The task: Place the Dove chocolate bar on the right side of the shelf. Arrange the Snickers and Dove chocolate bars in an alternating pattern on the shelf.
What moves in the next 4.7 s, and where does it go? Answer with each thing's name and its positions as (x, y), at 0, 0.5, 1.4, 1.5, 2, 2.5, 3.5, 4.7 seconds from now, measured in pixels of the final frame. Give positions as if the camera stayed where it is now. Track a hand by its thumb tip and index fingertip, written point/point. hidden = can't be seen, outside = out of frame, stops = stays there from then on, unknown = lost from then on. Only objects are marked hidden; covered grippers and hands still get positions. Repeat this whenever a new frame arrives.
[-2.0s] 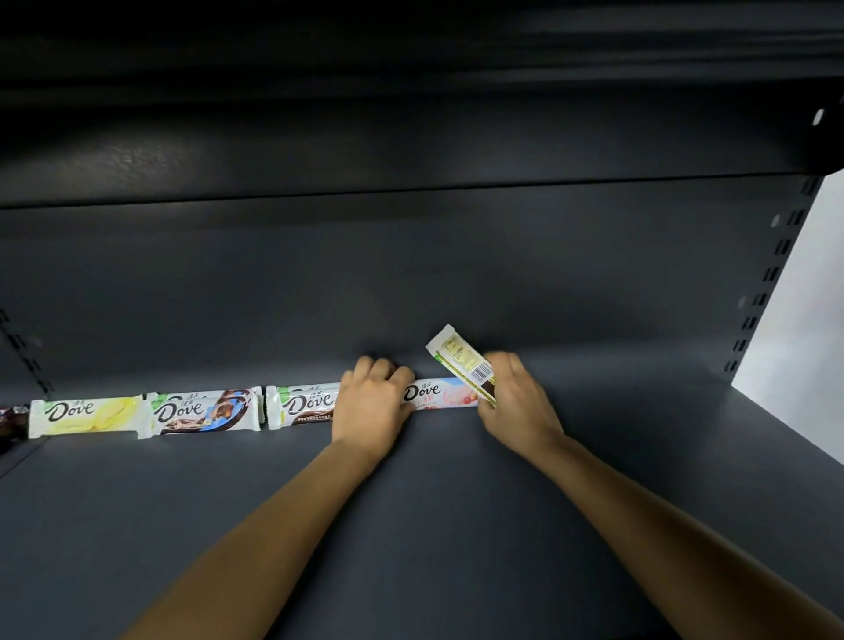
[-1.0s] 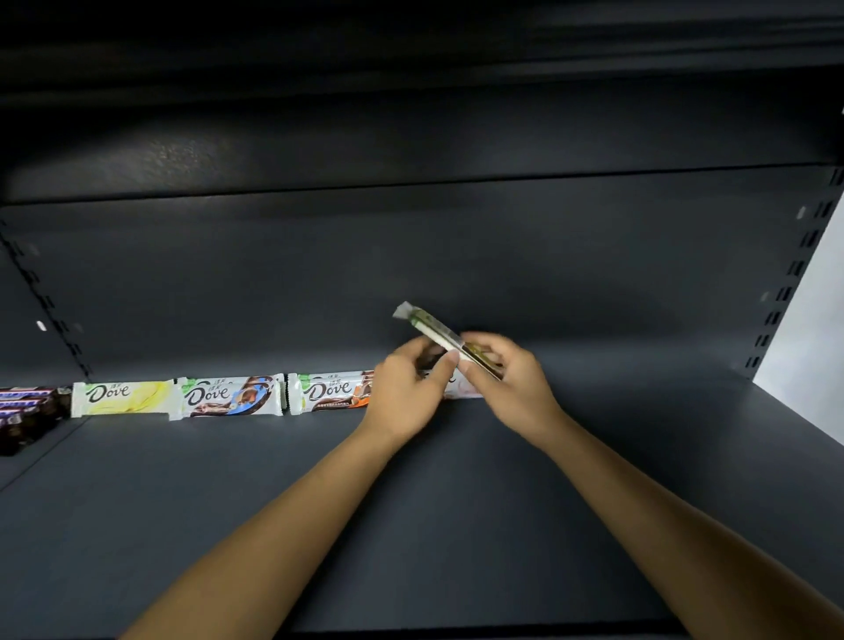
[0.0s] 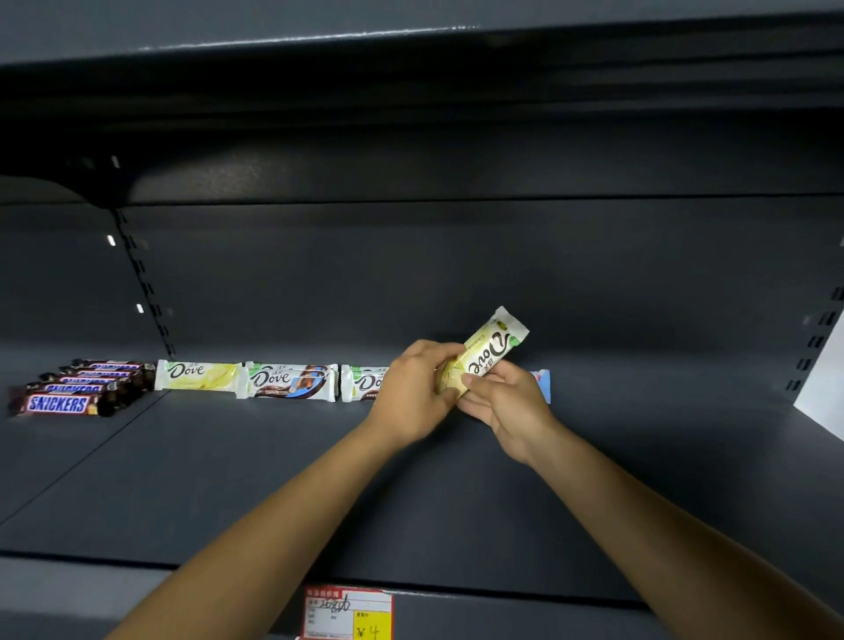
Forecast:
yellow Dove chocolate bar: (480, 354) (415, 354) (242, 396) (239, 397) (224, 388) (218, 380) (221, 379) (201, 374)
left hand: (457, 389)/(464, 347) (392, 392)/(386, 352) (186, 396)/(210, 369) (182, 400)/(206, 373) (159, 408)/(178, 382) (153, 397)/(173, 379) (177, 383)/(201, 358) (366, 446)/(368, 428)
right hand: (462, 378)/(457, 358) (396, 374)/(386, 363) (225, 378)/(211, 376) (217, 379)/(212, 378) (226, 386)/(221, 364) (226, 407)/(227, 380) (275, 378)/(271, 362) (390, 447)/(391, 441)

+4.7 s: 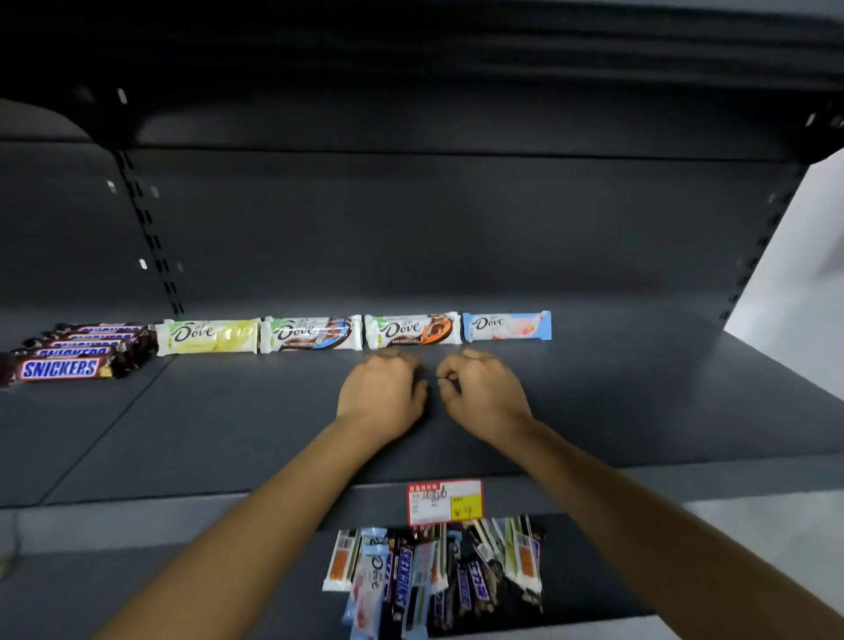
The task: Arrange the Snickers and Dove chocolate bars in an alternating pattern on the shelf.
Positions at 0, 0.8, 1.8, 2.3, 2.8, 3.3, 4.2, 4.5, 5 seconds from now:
small Snickers bar: hidden hidden (464, 591) (449, 604) (437, 596) (435, 597) (555, 463) (607, 395) (589, 332)
small Snickers bar: hidden hidden (478, 578) (477, 580) (477, 583) (488, 591) (592, 514) (650, 433) (629, 362)
left hand: (423, 377)/(417, 364) (398, 564)/(412, 557) (464, 602)/(433, 594) (455, 614)/(433, 583) (449, 609)/(430, 588) (440, 620)/(431, 582) (538, 446)/(545, 465) (575, 362)/(597, 396) (566, 324)/(581, 331)
right hand: (444, 376)/(441, 373) (427, 569)/(423, 569) (474, 589)/(483, 579) (473, 591)/(487, 568) (483, 599)/(489, 587) (473, 597)/(479, 581) (574, 479)/(601, 501) (634, 408)/(649, 347) (615, 341)/(638, 327)

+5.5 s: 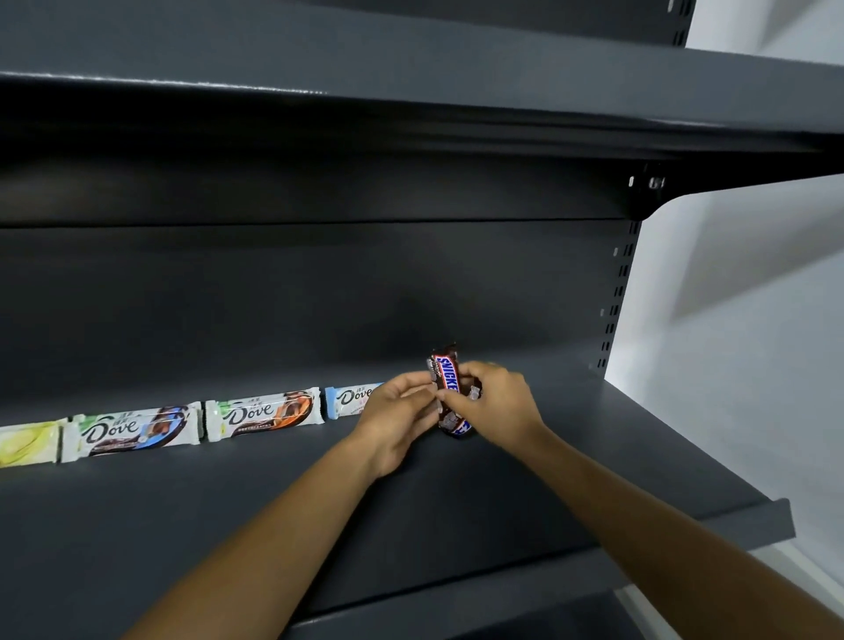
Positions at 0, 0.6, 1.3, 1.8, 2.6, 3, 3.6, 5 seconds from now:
small Snickers bar: (459, 417) hidden hidden (454, 355) (448, 379) (453, 391) (453, 400) (460, 405)
left hand: (435, 390)/(441, 378) (407, 377)/(419, 368) (412, 382)/(424, 374) (433, 369)/(434, 356) (412, 384)/(422, 383) (416, 389)/(427, 385) (415, 391)/(426, 386) (449, 514)/(449, 493)
right hand: (438, 392)/(444, 369) (469, 378)/(459, 361) (460, 387)/(455, 371) (449, 349)/(448, 347) (453, 389)/(445, 367) (461, 403)/(454, 382) (459, 408)/(451, 387) (464, 523)/(453, 496)

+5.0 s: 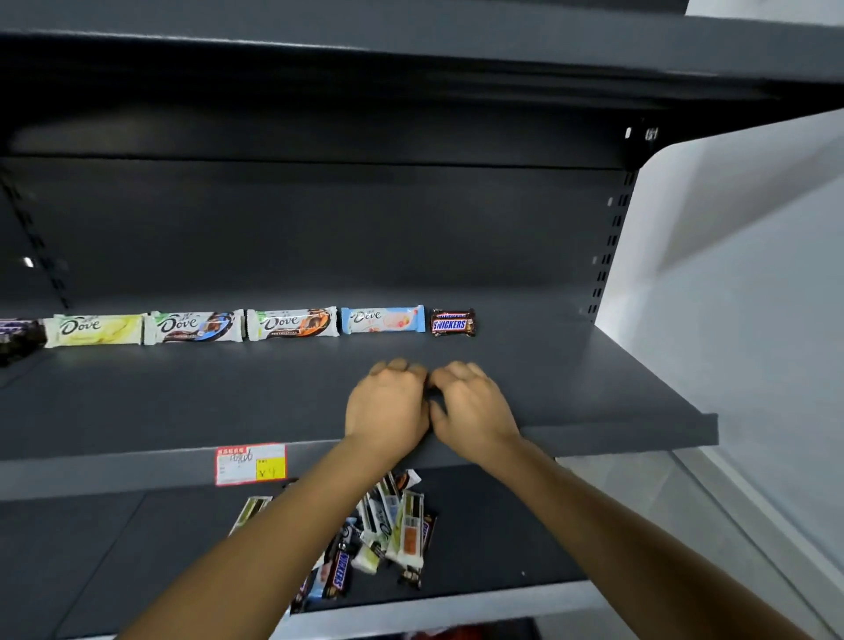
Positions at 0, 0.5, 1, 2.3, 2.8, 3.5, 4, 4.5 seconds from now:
yellow Dove chocolate bar: (369, 554) (369, 554) hidden hidden hidden (409, 530) (399, 531) (391, 559)
white and orange Dove chocolate bar: (409, 529) (409, 529) (409, 529) (409, 529) (438, 525) (448, 528) (426, 522) (422, 522)
left hand: (420, 386)/(423, 374) (407, 481)/(414, 467) (361, 539)/(378, 514) (389, 530)/(394, 528) (414, 535)/(398, 528) (396, 552)/(389, 539) (392, 535)/(385, 537) (382, 554)/(389, 545)
right hand: (433, 397)/(429, 381) (426, 478)/(419, 474) (409, 519)/(404, 523) (396, 518)/(424, 532) (438, 544)/(449, 546) (457, 549)/(460, 551) (448, 553)/(447, 519) (454, 545)/(442, 501)

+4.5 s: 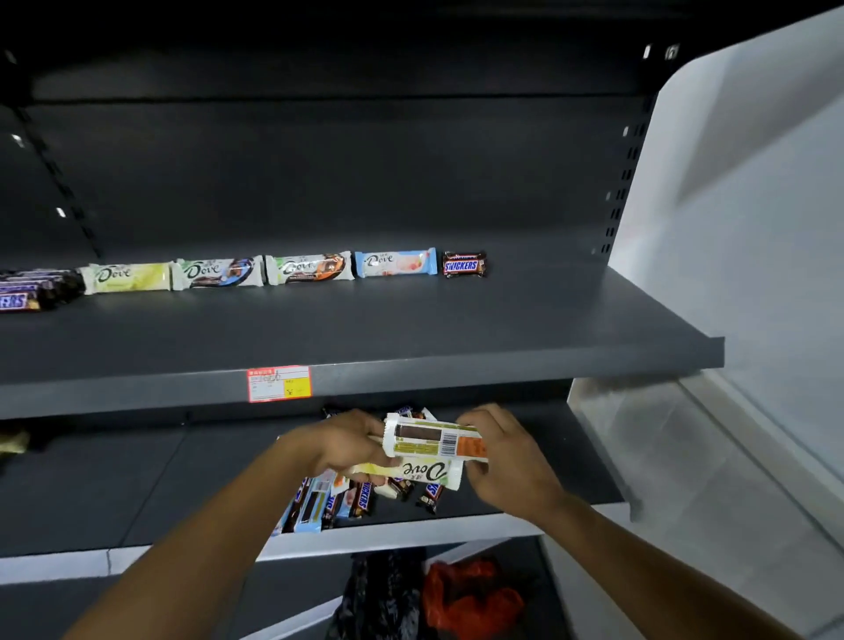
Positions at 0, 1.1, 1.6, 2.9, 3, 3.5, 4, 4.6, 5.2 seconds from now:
yellow Dove chocolate bar: (409, 468) (279, 278) (262, 274) (123, 277) (122, 277) (132, 278) (130, 279) (122, 279) (122, 279)
white and orange Dove chocolate bar: (437, 439) (340, 264) (296, 255) (210, 253) (205, 253) (205, 257) (209, 256) (229, 240) (245, 235)
left hand: (400, 463)/(406, 456) (297, 304)/(293, 277) (279, 292)/(274, 269) (111, 281)/(127, 267) (106, 277)/(124, 263) (119, 280)/(133, 265) (111, 285)/(127, 265) (217, 245)/(218, 218) (237, 269)/(239, 248)
right hand: (466, 458)/(455, 419) (336, 299)/(344, 267) (295, 285)/(309, 254) (221, 279)/(222, 246) (219, 278)/(218, 245) (218, 281)/(217, 249) (223, 279)/(224, 248) (251, 231)/(243, 253) (249, 239)/(268, 226)

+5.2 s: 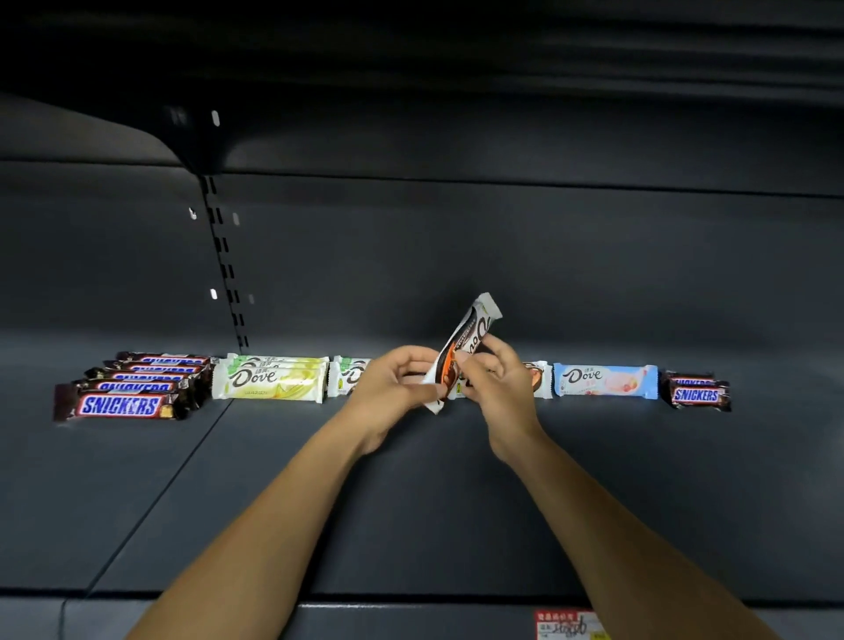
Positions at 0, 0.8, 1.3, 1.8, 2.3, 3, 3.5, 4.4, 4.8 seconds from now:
white and orange Dove chocolate bar: (460, 351) (503, 363) (491, 382) stops
left hand: (444, 395)/(446, 365) (426, 376)/(443, 372) (414, 377)/(431, 372) (414, 378)/(430, 375) (416, 381)/(431, 379) (449, 390)/(457, 381) (572, 534)/(571, 498) outside outside
right hand: (457, 353)/(473, 333) (519, 383)/(499, 343) (509, 409)/(487, 372) (501, 400)/(489, 370) (501, 404)/(491, 375) (516, 411)/(508, 390) (625, 553)/(604, 525) outside outside

